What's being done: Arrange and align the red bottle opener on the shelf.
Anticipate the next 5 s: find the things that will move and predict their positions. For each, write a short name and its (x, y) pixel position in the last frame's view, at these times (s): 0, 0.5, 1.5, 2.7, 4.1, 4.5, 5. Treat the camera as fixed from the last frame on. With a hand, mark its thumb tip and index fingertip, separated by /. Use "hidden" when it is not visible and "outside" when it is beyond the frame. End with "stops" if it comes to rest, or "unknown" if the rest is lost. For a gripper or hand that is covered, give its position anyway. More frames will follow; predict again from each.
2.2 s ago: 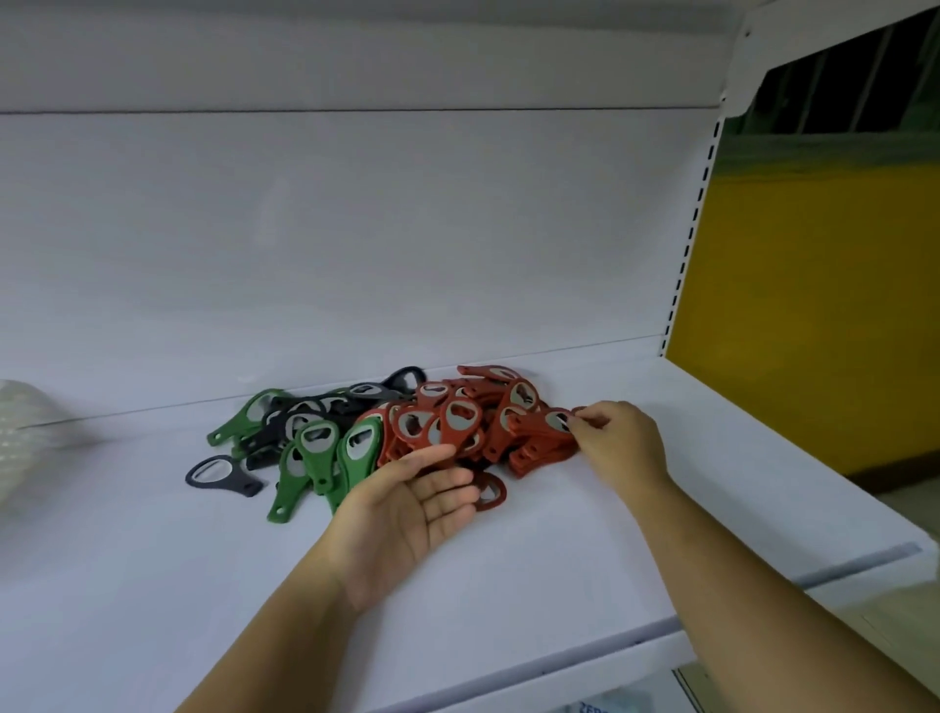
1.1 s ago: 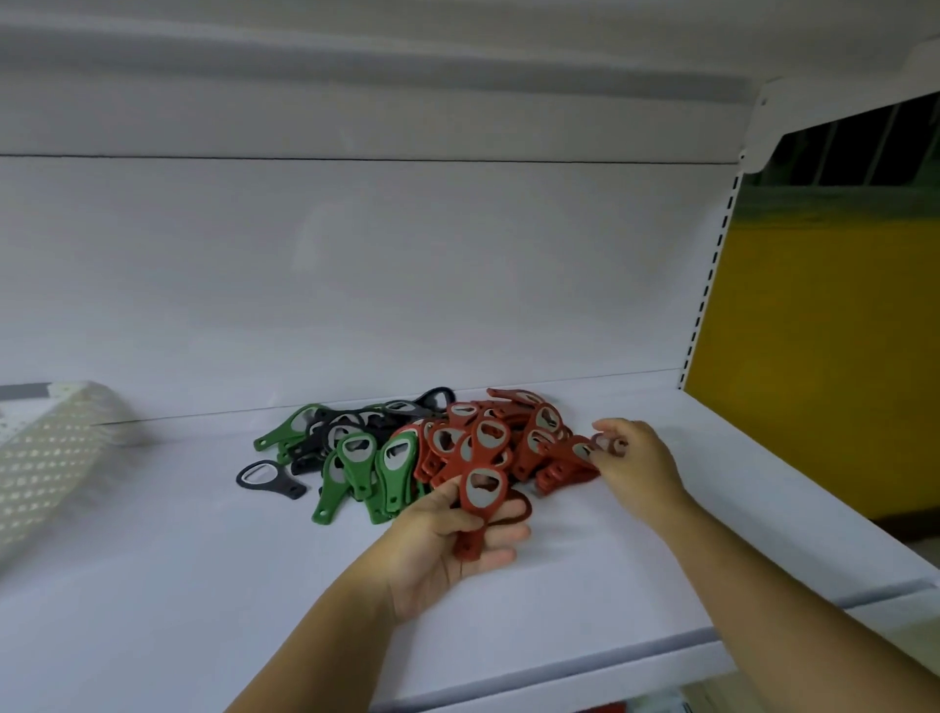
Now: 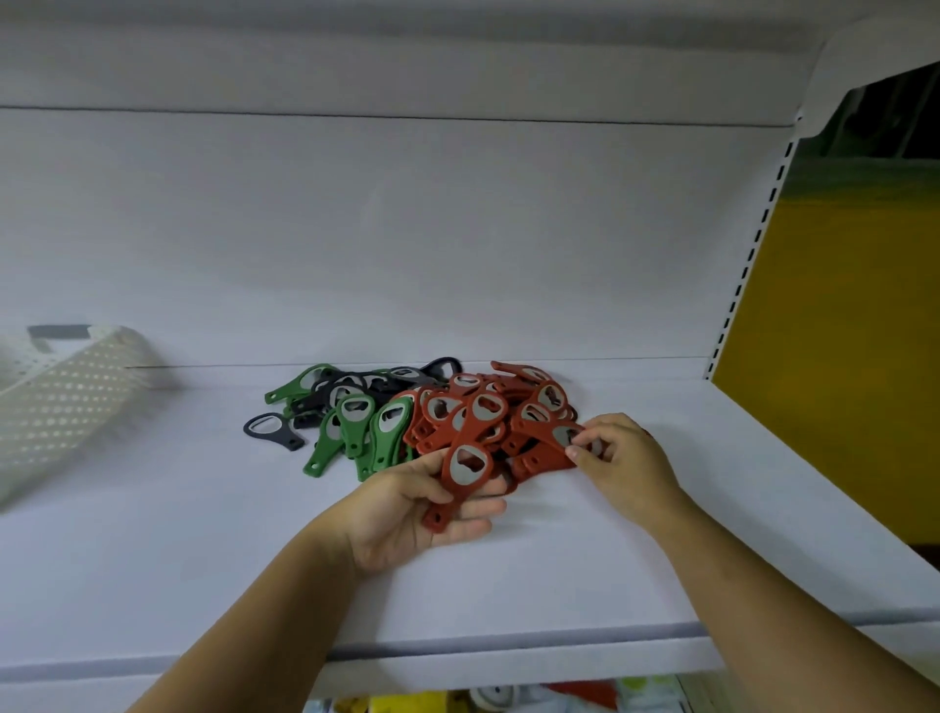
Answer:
stack of red bottle openers: (460, 479) (458, 478) (446, 479) (523, 503) (506, 502) (485, 491) (303, 497)
pile of red, green and black bottle openers: (423, 416) (423, 416) (423, 416) (423, 416) (423, 416) (419, 413) (308, 426)
left hand: (456, 506)/(496, 463) (466, 492)/(495, 452) (458, 493)/(480, 420) (544, 465)/(571, 472) (547, 470)/(547, 450) (509, 481)/(489, 430) (337, 474)/(323, 430)
right hand: (566, 449)/(570, 443) (590, 423)/(596, 411) (620, 441)/(646, 426) (581, 475)/(571, 452) (511, 431)/(506, 427) (481, 388)/(508, 370) (326, 405)/(361, 375)

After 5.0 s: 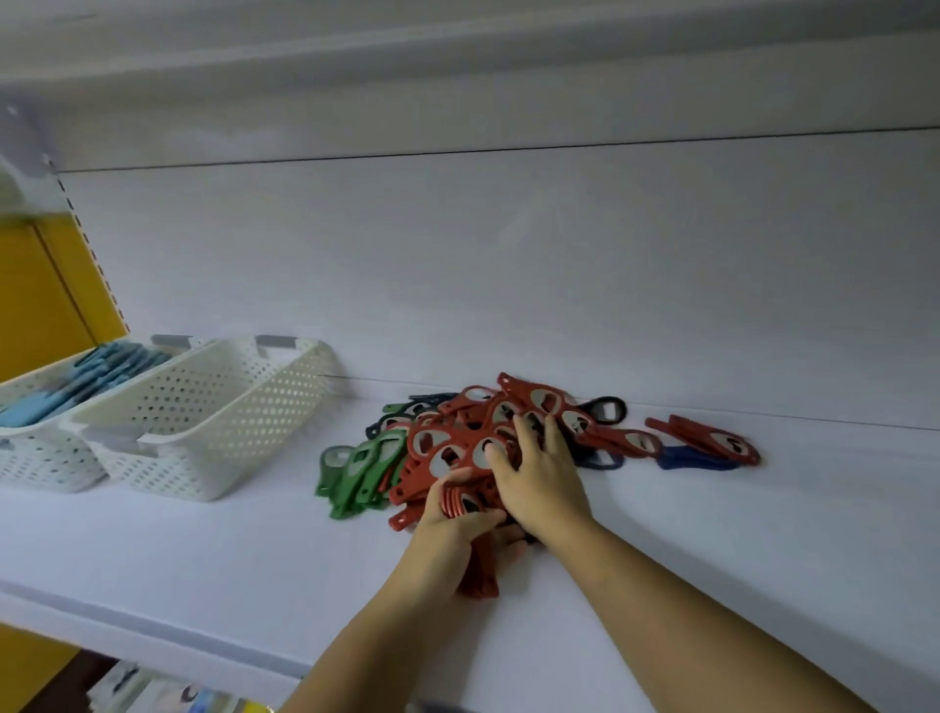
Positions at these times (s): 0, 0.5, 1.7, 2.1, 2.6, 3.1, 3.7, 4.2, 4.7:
stack of red bottle openers: (472, 538) (471, 542) (853, 650) (838, 656) (860, 604) outside outside outside outside
pile of red, green and black bottle openers: (458, 448) (434, 454) stops
left hand: (505, 521)/(492, 469) (491, 500)/(490, 481) (880, 680)/(913, 569) (876, 696)/(905, 610) (894, 627)/(910, 532) (885, 574)/(889, 507) (835, 554)/(848, 522) (834, 552)/(848, 527) (762, 510)/(787, 524)
right hand: (490, 439)/(522, 409) (648, 491)/(645, 471) (837, 709)/outside outside (876, 677)/(884, 678) outside outside outside (741, 434)/(753, 458)

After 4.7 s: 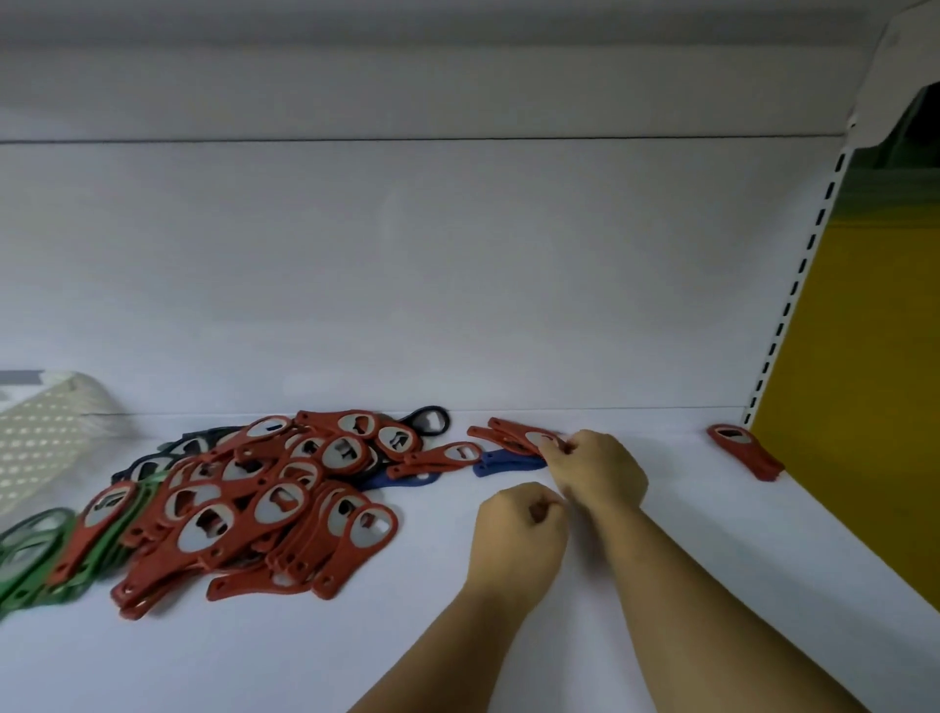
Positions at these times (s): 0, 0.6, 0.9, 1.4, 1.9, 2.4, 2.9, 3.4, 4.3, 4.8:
stack of red bottle openers: (529, 435) (538, 414) (450, 474) (442, 481) (437, 486) (429, 504) (421, 501) (432, 520) (421, 518) (413, 515)
blue bottle opener: (508, 463) (508, 463) (508, 463) (508, 463) (508, 463) (508, 463) (508, 463) (501, 468) (489, 477) (518, 468)
left hand: (548, 508)/(570, 518) (432, 460)/(470, 467) (445, 493)/(469, 482) (438, 484)/(464, 477) (429, 478)/(456, 481) (455, 497)/(467, 482) (448, 492)/(450, 471) (465, 504)/(473, 472) (444, 473)/(477, 482) (440, 463)/(458, 466)
right hand: (548, 430)/(564, 451) (571, 409)/(563, 413) (481, 455)/(475, 450) (545, 453)/(562, 464) (525, 446)/(532, 419) (502, 450)/(497, 436) (533, 449)/(526, 444) (463, 458)/(453, 448) (472, 461)/(461, 468) (430, 485)/(421, 493)

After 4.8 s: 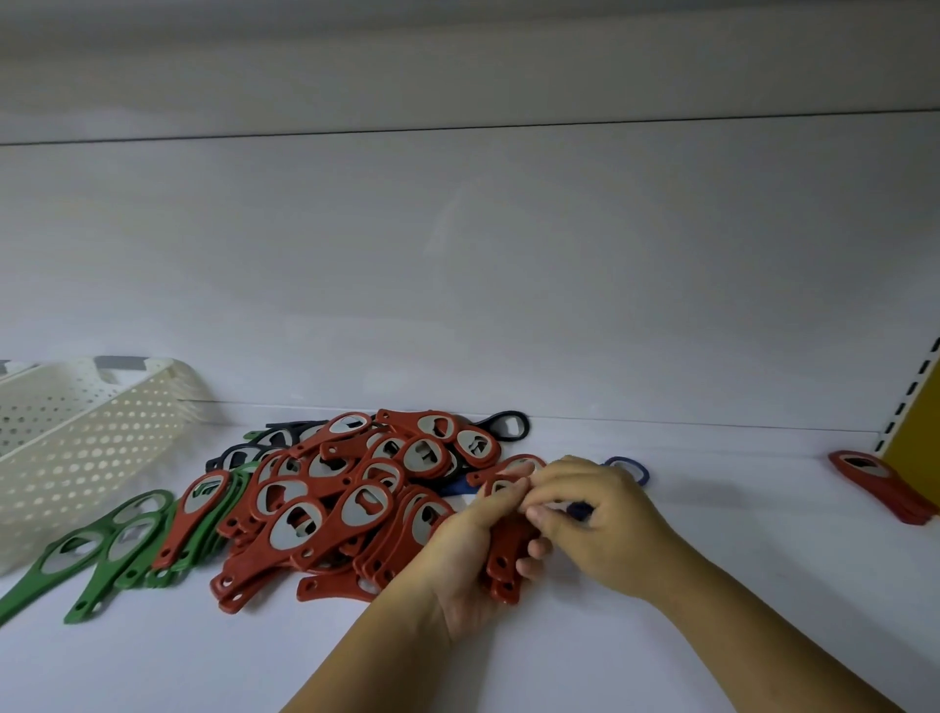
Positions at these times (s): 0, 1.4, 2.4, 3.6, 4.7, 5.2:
stack of red bottle openers: (510, 537) outside outside outside (934, 603) (934, 603)
stack of red bottle openers: hidden (441, 567) (441, 567) (441, 567) (424, 565) (336, 558)
left hand: (536, 480)/(554, 484) outside outside (734, 642)/(717, 566) (371, 566)/(392, 555) (344, 581)/(362, 520)
right hand: (524, 503)/(515, 511) outside outside outside (450, 529)/(453, 524) (456, 531)/(467, 507)

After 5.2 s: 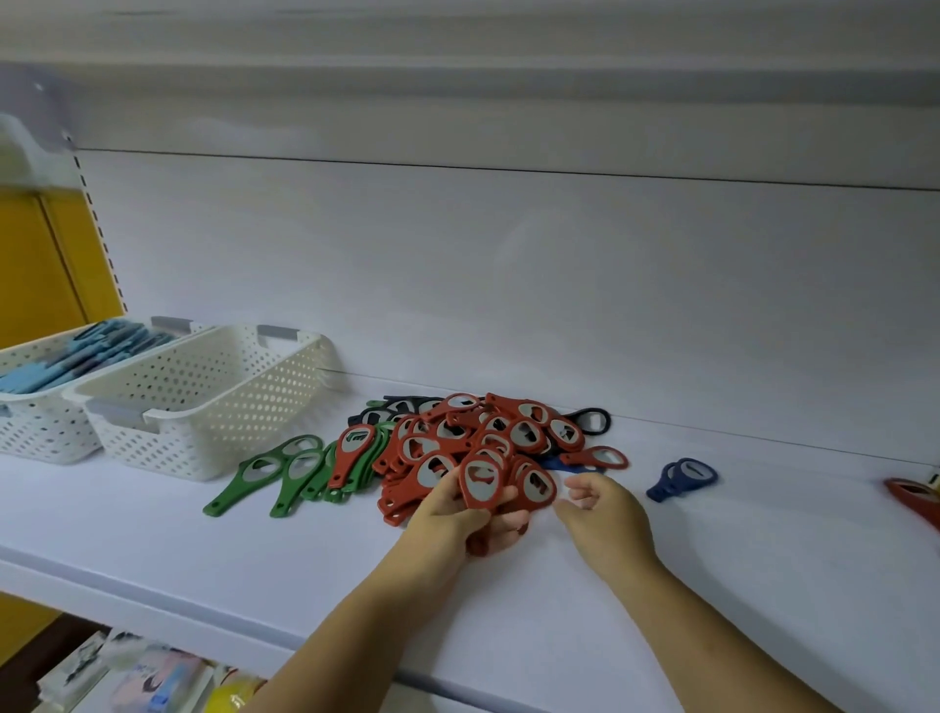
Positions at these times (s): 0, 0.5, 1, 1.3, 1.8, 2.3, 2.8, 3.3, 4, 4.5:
stack of red bottle openers: (482, 494) (480, 494) (486, 506) (486, 506) (489, 507) (483, 500) (481, 507) (477, 507) (496, 521) (722, 552)
left hand: (486, 512)/(501, 469) (491, 506)/(509, 474) (498, 506)/(512, 483) (498, 503)/(512, 485) (497, 503)/(515, 481) (489, 478)/(510, 476) (501, 500)/(509, 482) (495, 484)/(508, 474) (528, 527)/(522, 531) (756, 555)/(762, 523)
right hand: (561, 494)/(566, 478) (576, 449)/(575, 459) (534, 464)/(532, 469) (535, 474)/(550, 445) (534, 477)/(544, 467) (538, 460)/(541, 461) (528, 476)/(539, 467) (553, 450)/(547, 449) (537, 488)/(542, 509) (705, 621)/(707, 614)

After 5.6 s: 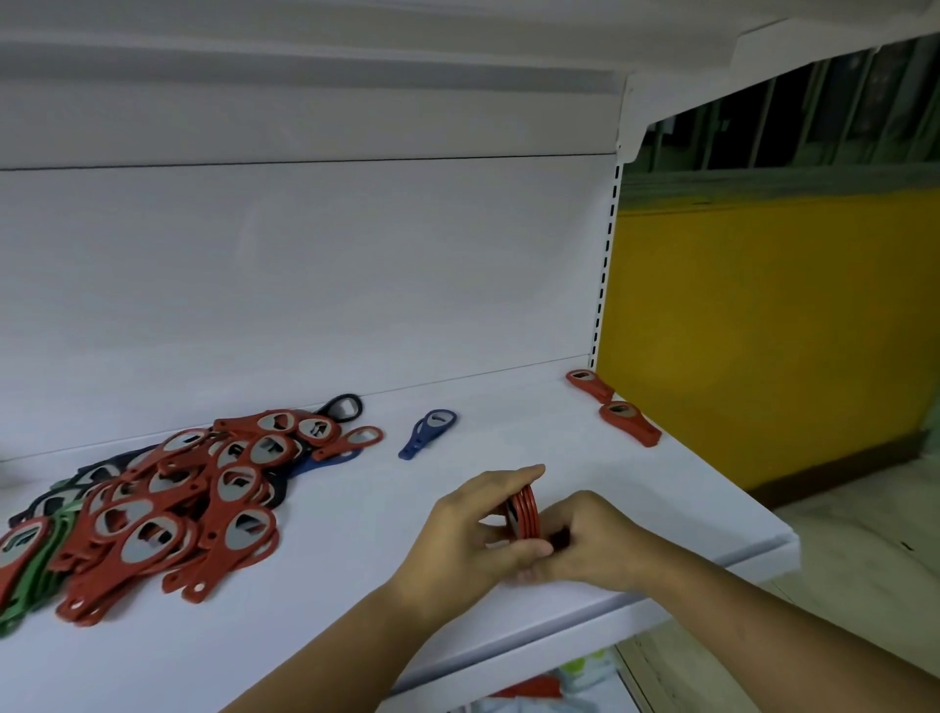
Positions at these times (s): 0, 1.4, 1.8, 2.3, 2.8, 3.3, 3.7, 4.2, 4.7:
stack of red bottle openers: (524, 522) (697, 472) (694, 483) hidden hidden hidden hidden hidden hidden
stack of red bottle openers: (232, 548) (232, 548) (232, 548) (232, 548) (215, 556) (126, 585) (139, 586) (123, 594) (146, 591)
left hand: (545, 540)/(549, 464) (490, 489)/(500, 471) (484, 489)/(496, 477) (203, 566)/(235, 551) (239, 555)/(226, 550) (149, 579)/(153, 524) (166, 588)/(178, 526) (151, 555)/(177, 534) (159, 561)/(161, 516)
right hand: (504, 570)/(531, 572) (712, 503)/(741, 479) (646, 459)/(681, 480) (311, 522)/(318, 525) (240, 520)/(248, 530) (202, 532)/(208, 498) (250, 492)/(255, 471) (175, 587)/(166, 589) (258, 496)/(287, 484)

